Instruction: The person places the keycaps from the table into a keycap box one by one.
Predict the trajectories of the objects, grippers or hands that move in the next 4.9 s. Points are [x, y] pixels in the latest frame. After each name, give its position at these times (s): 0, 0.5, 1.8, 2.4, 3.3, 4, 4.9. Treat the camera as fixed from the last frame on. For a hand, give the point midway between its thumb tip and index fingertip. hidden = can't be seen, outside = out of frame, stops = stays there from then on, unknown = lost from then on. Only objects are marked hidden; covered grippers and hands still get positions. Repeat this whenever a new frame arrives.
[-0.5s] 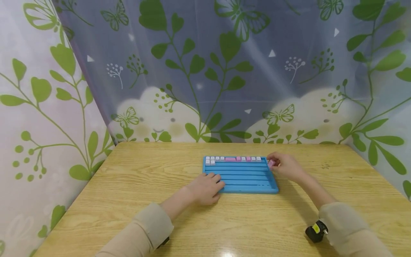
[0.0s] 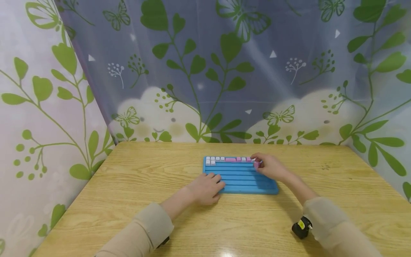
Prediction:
pink keycap: [257, 165] [248, 162] [229, 161] [227, 161] [221, 163] stops
right hand: [251, 162] [241, 160] [225, 159] [223, 159] [219, 161] stops

